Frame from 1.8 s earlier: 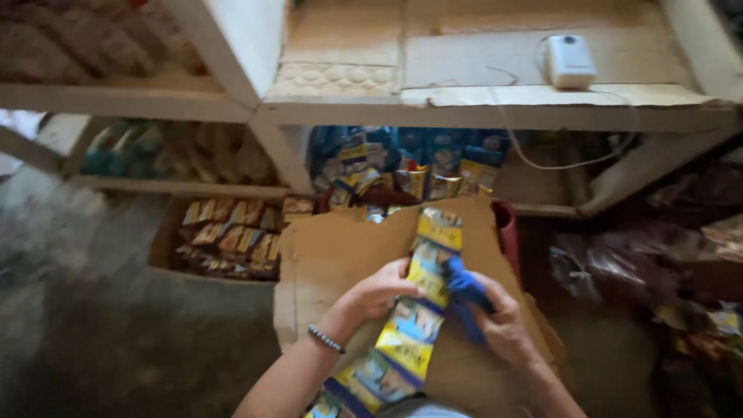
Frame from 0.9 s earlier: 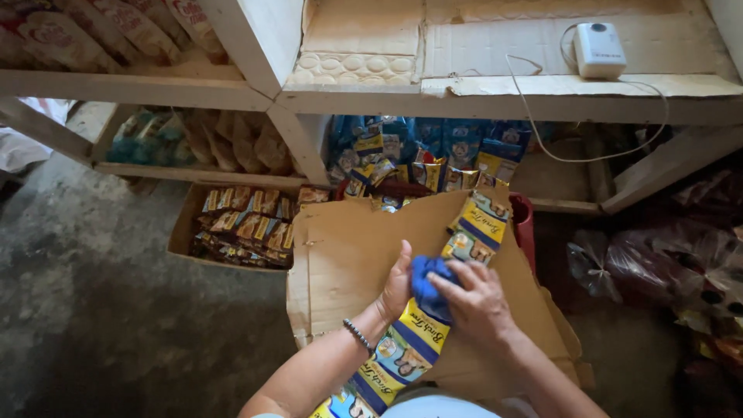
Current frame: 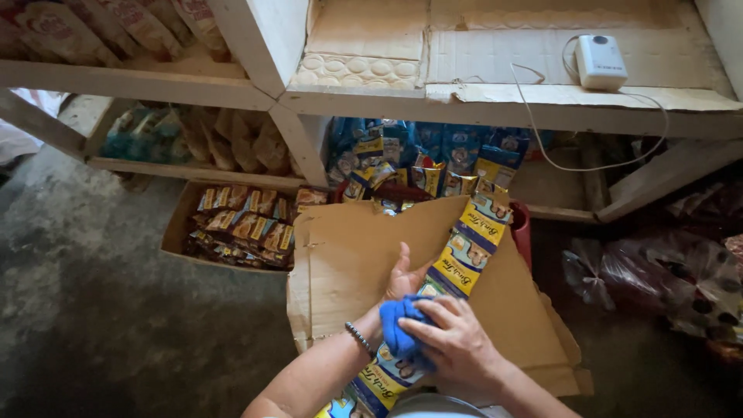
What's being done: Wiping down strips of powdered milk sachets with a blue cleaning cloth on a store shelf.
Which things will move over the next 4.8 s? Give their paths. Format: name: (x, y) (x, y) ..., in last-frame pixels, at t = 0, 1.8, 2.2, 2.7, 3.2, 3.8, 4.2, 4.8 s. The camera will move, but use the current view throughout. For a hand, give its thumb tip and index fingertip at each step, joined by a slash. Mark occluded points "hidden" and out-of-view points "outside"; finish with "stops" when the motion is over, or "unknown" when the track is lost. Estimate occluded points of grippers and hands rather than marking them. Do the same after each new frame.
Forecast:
strip of yellow and blue milk sachets: (432, 296) (435, 309) (430, 314) (445, 317) (436, 320) (434, 286) (433, 314) (423, 320)
blue cleaning cloth: (404, 327) (472, 364) (481, 352) (516, 265) (461, 251) (402, 318) (448, 236) (441, 289)
left hand: (404, 245)/(449, 254) (444, 235)/(480, 261) (433, 288)/(462, 277) (439, 284)/(466, 272) (404, 244)/(461, 253) (393, 231)/(458, 242) (395, 247)/(447, 246) (382, 238)/(452, 245)
right hand: (417, 343)/(397, 322) (499, 371)/(451, 329) (505, 356)/(463, 323) (516, 292)/(525, 250) (455, 270)/(460, 234) (416, 331)/(399, 306) (449, 249)/(452, 219) (447, 311)/(447, 283)

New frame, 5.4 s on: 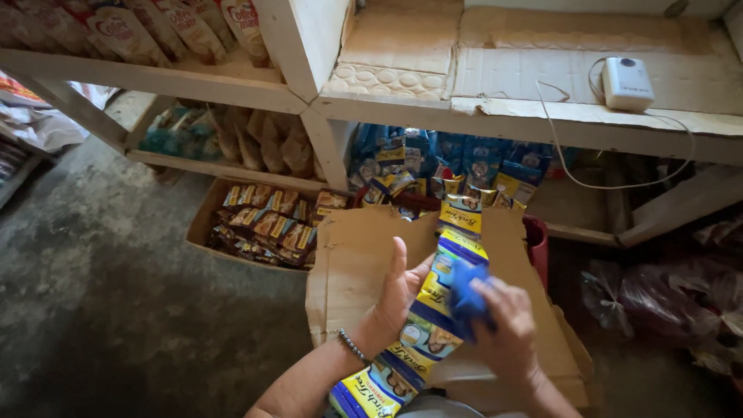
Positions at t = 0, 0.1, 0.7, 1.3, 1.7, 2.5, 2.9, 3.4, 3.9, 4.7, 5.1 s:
strip of yellow and blue milk sachets: (434, 311) (435, 289) (442, 316) (442, 291) (444, 316) (431, 332) (438, 319) (432, 312) (436, 316) (432, 316) (442, 319)
blue cleaning cloth: (469, 296) (434, 324) (457, 244) (408, 315) (475, 256) (420, 294) (457, 253) (479, 348) (445, 372) (514, 284) (577, 272)
left hand: (397, 240)/(462, 249) (395, 238)/(461, 247) (401, 255)/(453, 252) (403, 239)/(460, 251) (403, 250)/(460, 254) (400, 245)/(455, 257) (403, 250)/(460, 257) (418, 251)/(459, 251) (413, 248)/(457, 247) (422, 253)/(464, 251) (419, 249)/(476, 258)
right hand: (475, 318)/(475, 286) (455, 345)/(441, 316) (458, 257)/(461, 228) (420, 339)/(408, 309) (476, 267)/(481, 238) (430, 309)/(422, 282) (459, 274)/(462, 241) (480, 366)/(470, 325) (458, 400)/(426, 340) (502, 268)/(483, 240) (577, 278)/(577, 242)

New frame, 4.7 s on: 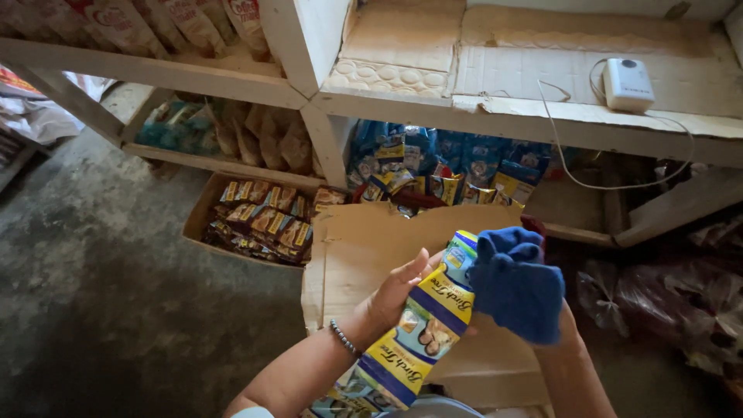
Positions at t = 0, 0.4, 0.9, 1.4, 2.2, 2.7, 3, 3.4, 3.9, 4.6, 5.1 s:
strip of yellow and blue milk sachets: (434, 313) (444, 317) (439, 295) (440, 318) (431, 333) (443, 321) (438, 315) (444, 318) (443, 316) (441, 320) (435, 315)
blue cleaning cloth: (517, 282) (579, 271) (409, 315) (467, 251) (429, 284) (466, 244) (410, 305) (478, 258) (473, 290) (464, 247) (409, 301)
left hand: (425, 250)/(466, 249) (422, 247)/(478, 256) (396, 247)/(460, 252) (402, 248)/(458, 255) (418, 257)/(440, 244) (409, 250)/(461, 253) (397, 244)/(460, 247) (402, 244)/(467, 250) (401, 246)/(468, 251) (407, 251)/(464, 255) (417, 249)/(456, 245)
right hand: (505, 266)/(485, 239) (579, 278)/(578, 242) (425, 345)/(414, 308) (475, 270)/(471, 239) (441, 297)/(430, 268) (470, 260)/(473, 230) (423, 324)/(418, 293) (486, 279)/(487, 249) (477, 306)/(479, 277) (467, 262)/(470, 234) (414, 322)/(410, 288)

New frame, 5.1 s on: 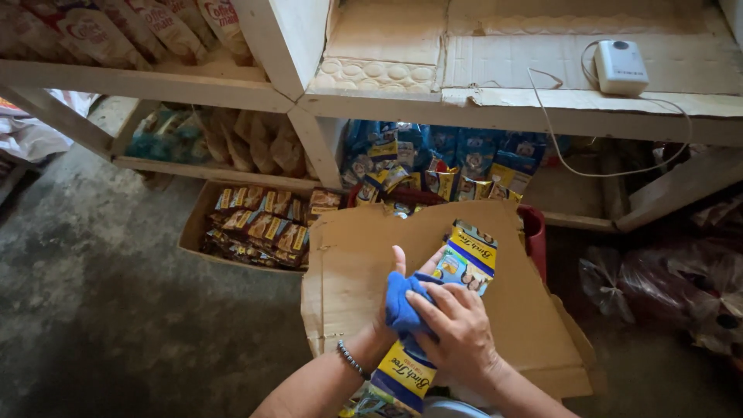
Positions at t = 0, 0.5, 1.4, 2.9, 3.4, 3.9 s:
strip of yellow and blue milk sachets: (435, 316) (440, 321) (442, 317) (420, 313) (419, 320) (422, 323)
blue cleaning cloth: (409, 303) (481, 247) (559, 253) (498, 282) (522, 303) (475, 363)
left hand: (414, 249)/(455, 242) (417, 259)/(459, 248) (439, 267)/(457, 255) (413, 268)/(429, 237) (417, 265)/(430, 259) (428, 257)/(447, 268)
right hand: (415, 324)/(408, 290) (485, 265)/(489, 236) (549, 248)/(551, 238) (489, 279)/(476, 273) (519, 301)/(506, 293) (490, 354)/(450, 338)

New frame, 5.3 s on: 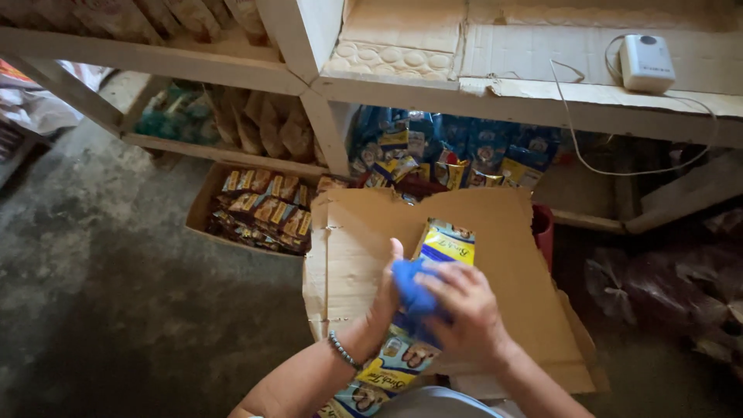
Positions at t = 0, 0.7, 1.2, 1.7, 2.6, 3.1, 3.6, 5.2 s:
strip of yellow and blue milk sachets: (416, 331) (430, 323) (423, 312) (430, 320) (424, 317) (414, 313) (431, 323) (430, 310)
blue cleaning cloth: (418, 293) (449, 244) (385, 326) (440, 232) (462, 260) (394, 330) (440, 237) (504, 328)
left hand: (393, 245)/(440, 261) (406, 248)/(450, 257) (395, 240)/(453, 253) (406, 240)/(456, 260) (389, 240)/(447, 255) (385, 237)/(454, 254) (438, 271)/(412, 238) (440, 251)/(457, 243)
right hand: (425, 321)/(419, 284) (454, 264)/(451, 231) (397, 340)/(380, 315) (441, 248)/(440, 217) (467, 276)/(465, 249) (412, 341)/(395, 319) (445, 254)/(441, 224) (508, 314)/(476, 301)

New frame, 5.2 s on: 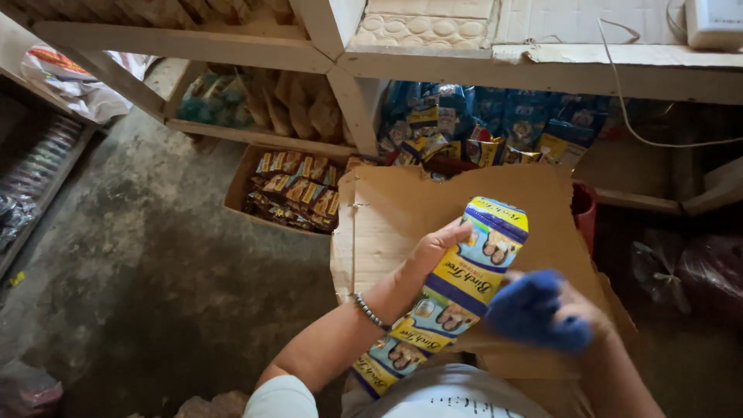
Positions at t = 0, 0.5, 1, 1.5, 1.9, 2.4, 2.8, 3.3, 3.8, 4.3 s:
strip of yellow and blue milk sachets: (456, 290) (456, 289) (469, 286) (460, 296) (462, 279) (469, 265) (467, 267) (462, 293) (467, 279) (460, 295)
blue cleaning cloth: (534, 311) (525, 323) (548, 312) (499, 279) (432, 278) (417, 295) (407, 303) (467, 241) (402, 334) (461, 239)
left hand: (468, 230)/(487, 223) (440, 221)/(492, 256) (456, 290)/(487, 275) (449, 270)/(467, 279) (411, 248)/(448, 264) (402, 245)/(449, 254) (409, 246)/(453, 257) (414, 242)/(472, 263) (406, 238)/(473, 258) (413, 241)/(472, 266)
right hand: (539, 297)/(505, 282) (547, 336)/(491, 281) (555, 323)/(521, 282) (493, 295)/(488, 260) (452, 294)/(432, 265) (433, 309)/(419, 276) (421, 316)/(405, 291) (471, 256)/(470, 224) (416, 341)/(398, 319) (472, 258)/(465, 222)

